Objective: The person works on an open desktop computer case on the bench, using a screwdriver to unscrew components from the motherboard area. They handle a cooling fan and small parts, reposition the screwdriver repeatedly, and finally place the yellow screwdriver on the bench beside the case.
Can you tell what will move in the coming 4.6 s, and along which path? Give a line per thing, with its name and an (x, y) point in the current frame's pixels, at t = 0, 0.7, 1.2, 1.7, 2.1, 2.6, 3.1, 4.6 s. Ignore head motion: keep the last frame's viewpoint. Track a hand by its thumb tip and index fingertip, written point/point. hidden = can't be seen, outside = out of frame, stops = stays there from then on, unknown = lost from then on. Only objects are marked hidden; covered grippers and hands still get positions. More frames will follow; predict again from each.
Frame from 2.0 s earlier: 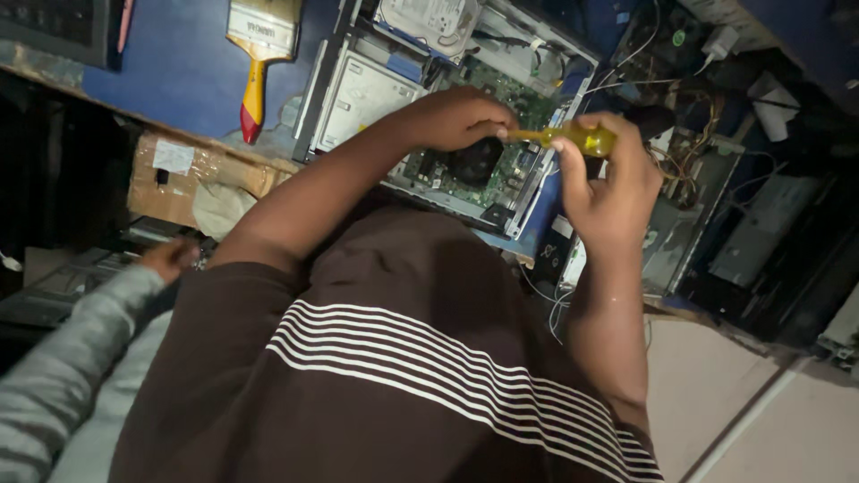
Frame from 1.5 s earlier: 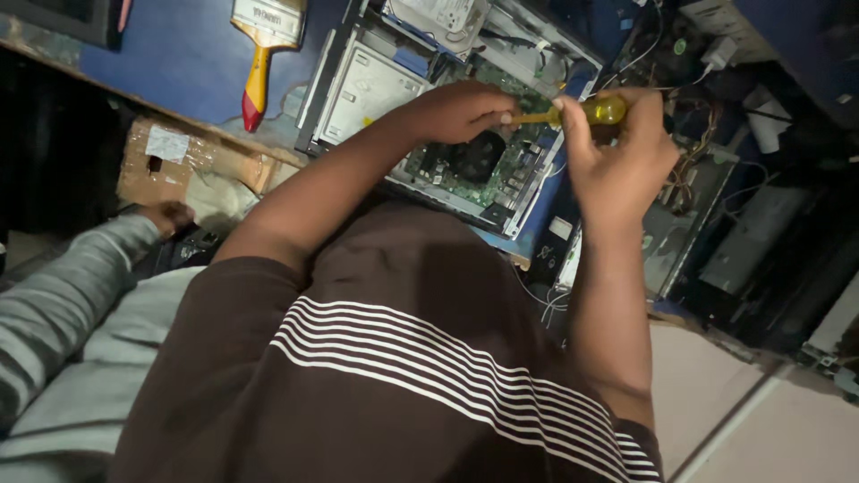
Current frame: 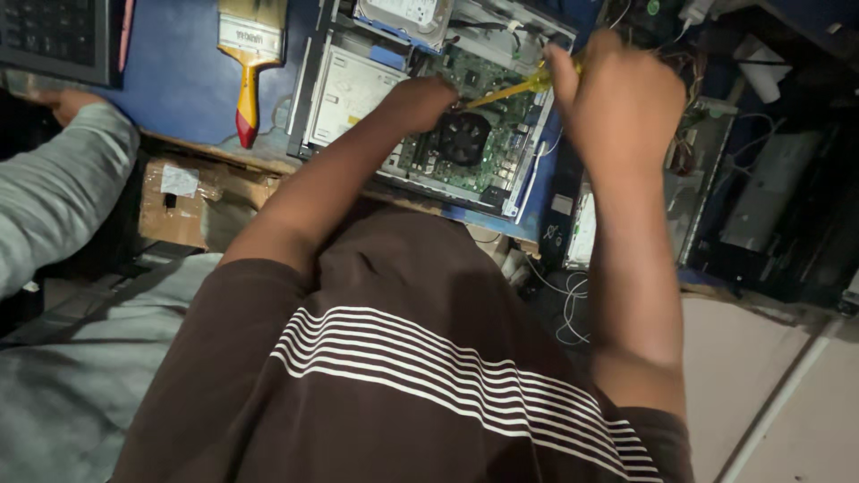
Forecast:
yellow-handled screwdriver: (537, 83) (538, 86) (530, 83) (514, 87) (521, 80) (515, 76) (516, 97) (514, 90)
left hand: (443, 111)/(457, 105) (453, 99)/(450, 89) (450, 101)/(452, 91) (452, 99)/(455, 87) (482, 124)/(501, 87) (494, 99)/(496, 93) (528, 106)/(526, 81) (512, 101)/(532, 64)
right hand: (554, 56)/(598, 67) (564, 72)/(602, 80) (553, 68)/(592, 80) (520, 64)/(562, 89) (544, 39)/(585, 68) (541, 104)/(543, 57) (525, 67)/(577, 94) (535, 109)/(544, 76)

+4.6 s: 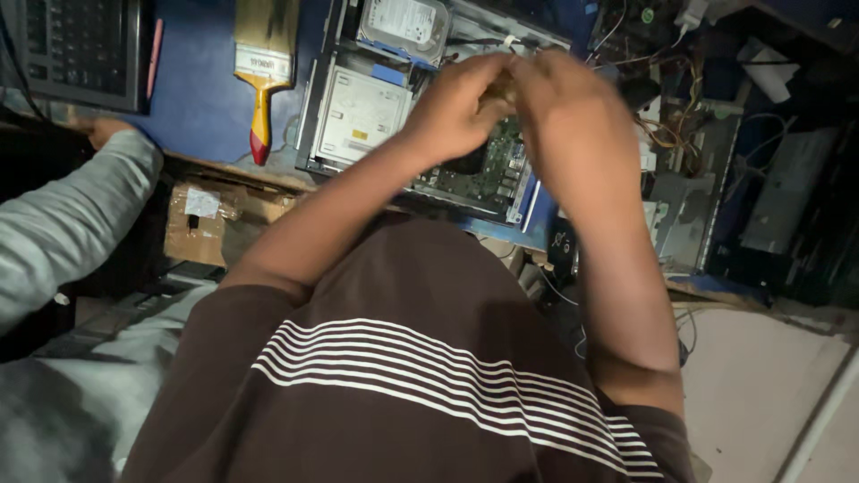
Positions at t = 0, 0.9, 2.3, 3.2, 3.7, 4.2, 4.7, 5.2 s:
yellow-handled screwdriver: (506, 91) (509, 101) (517, 90) (500, 105) (511, 104) (524, 103) (511, 115) (502, 99)
left hand: (507, 105)/(523, 68) (513, 115)/(527, 79) (497, 107)/(515, 64) (516, 109)/(509, 90) (490, 130)/(505, 91) (495, 121)/(505, 91) (494, 140)/(517, 101) (503, 114)/(516, 74)
right hand: (524, 106)/(530, 73) (512, 80)/(547, 77) (528, 98)/(536, 73) (500, 69)/(549, 94) (524, 137)/(518, 107) (500, 98)/(538, 95) (502, 108)/(536, 118) (524, 119)/(526, 78)

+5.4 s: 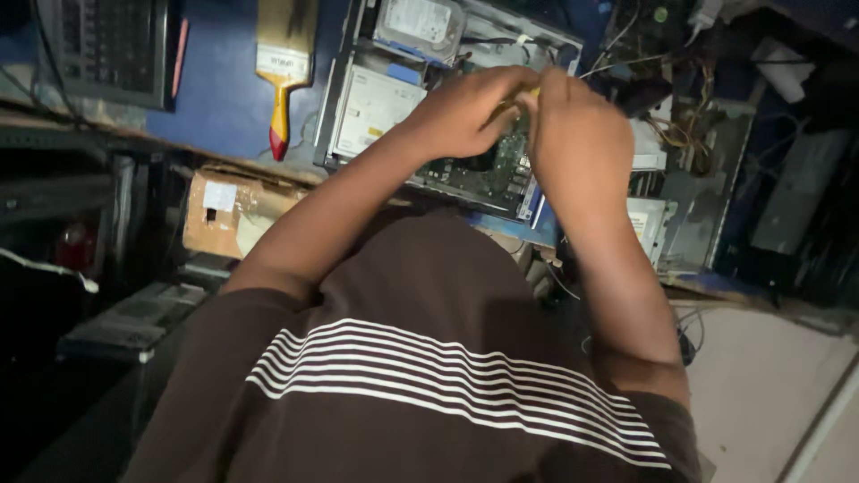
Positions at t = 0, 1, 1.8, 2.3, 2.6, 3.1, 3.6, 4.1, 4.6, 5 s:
yellow-handled screwdriver: (521, 98) (521, 60) (538, 95) (533, 89) (510, 105) (523, 82) (538, 83) (516, 138) stops
left hand: (513, 115)/(532, 76) (501, 93)/(504, 48) (514, 114)/(521, 88) (523, 116)/(527, 68) (524, 106)/(520, 84) (504, 102)/(534, 61) (522, 105)/(530, 82) (492, 157)/(502, 132) (493, 156)/(509, 127) (491, 158)/(503, 131)
right hand: (523, 98)/(546, 89) (501, 66)/(533, 53) (506, 84)/(553, 80) (525, 94)/(544, 74) (511, 86)/(539, 81) (511, 83)/(547, 76) (522, 83)/(559, 80) (499, 157)/(512, 119) stops

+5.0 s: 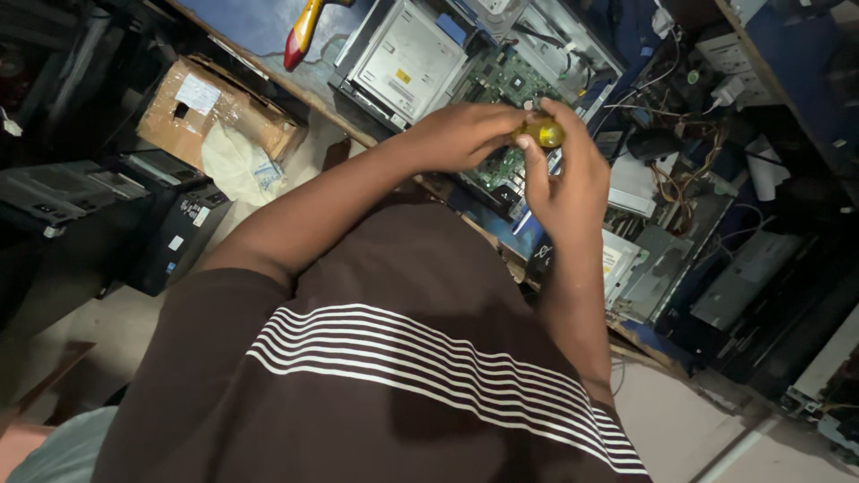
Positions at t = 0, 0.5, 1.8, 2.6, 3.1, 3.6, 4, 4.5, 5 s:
yellow-handled screwdriver: (542, 133) (538, 135) (543, 125) (529, 131) (518, 124) (503, 137) (518, 132) (529, 130) (531, 147)
left hand: (508, 144)/(530, 121) (509, 145)/(526, 128) (536, 144)/(538, 124) (518, 156)/(536, 122) (522, 139)/(535, 113) (500, 137)/(524, 100) (527, 138)/(535, 111) (531, 142)/(539, 121) (535, 160)/(544, 140)
right hand: (523, 137)/(550, 105) (516, 140)/(545, 103) (542, 132)/(564, 109) (520, 127)/(550, 119) (517, 128)/(531, 111) (521, 168)/(504, 137) (526, 120)/(560, 123) (540, 111)/(576, 137) (545, 122)/(577, 154)

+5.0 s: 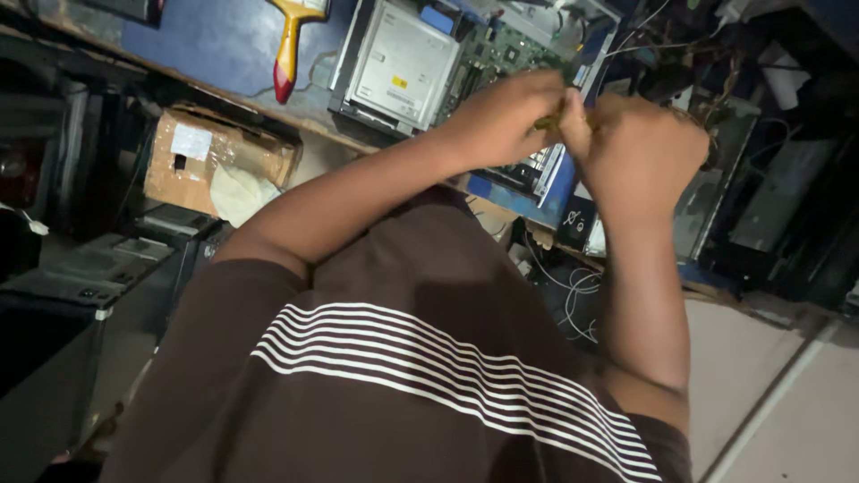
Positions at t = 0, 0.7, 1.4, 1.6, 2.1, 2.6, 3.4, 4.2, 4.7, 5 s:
yellow-handled screwdriver: (554, 123) (553, 122) (554, 113) (557, 117) (590, 134) (614, 152) (606, 154) (595, 151) (600, 150) (598, 158)
left hand: (559, 134)/(565, 112) (554, 136)/(565, 113) (540, 122)/(579, 93) (551, 132)/(577, 95) (562, 148)/(576, 126) (589, 162)/(602, 147) (581, 168)/(599, 154) (576, 176)/(608, 152) (579, 161)/(603, 141) (577, 168)/(595, 148)
right hand: (567, 96)/(607, 121) (561, 102)/(598, 115) (569, 144)/(570, 104) (580, 135)/(582, 94) (570, 141)/(591, 119) (600, 150)/(625, 135) (628, 161)/(638, 146) (609, 149)/(632, 169) (606, 160)/(628, 152) (597, 142)/(629, 173)

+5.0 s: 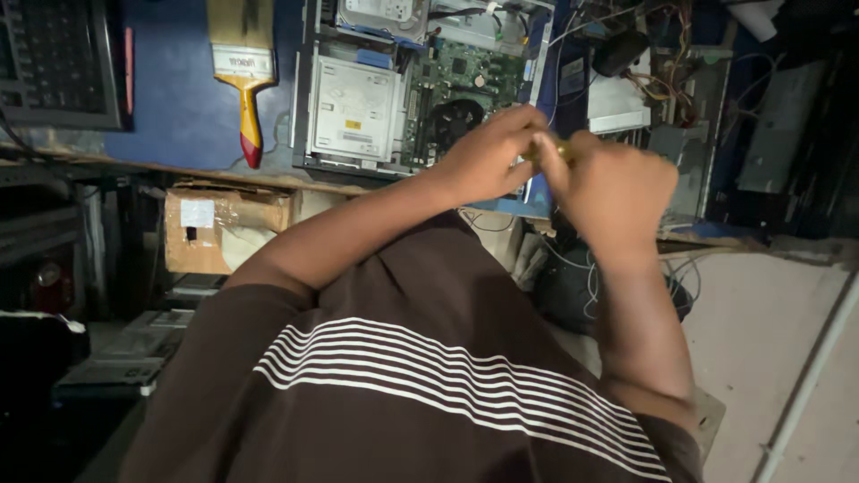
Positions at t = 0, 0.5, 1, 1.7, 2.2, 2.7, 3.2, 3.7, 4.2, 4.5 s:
yellow-handled screwdriver: (548, 153) (575, 144) (576, 140) (556, 154) (597, 116) (582, 85) (576, 81) (557, 79) (559, 82) (563, 74)
left hand: (533, 165)/(545, 143) (555, 163)/(577, 133) (553, 160)/(569, 141) (535, 166)/(547, 145) (552, 122)/(580, 97) (542, 102)/(556, 83) (536, 99)/(556, 77) (543, 98)/(569, 64) (563, 91)/(582, 64) (554, 101)/(569, 90)
right hand: (539, 140)/(579, 161) (569, 141)/(597, 145) (595, 180)/(591, 138) (554, 170)/(568, 142) (591, 118)/(611, 94) (573, 84)/(590, 64) (597, 81)/(615, 43) (571, 90)/(598, 68) (571, 70)/(605, 70) (561, 78)/(591, 71)

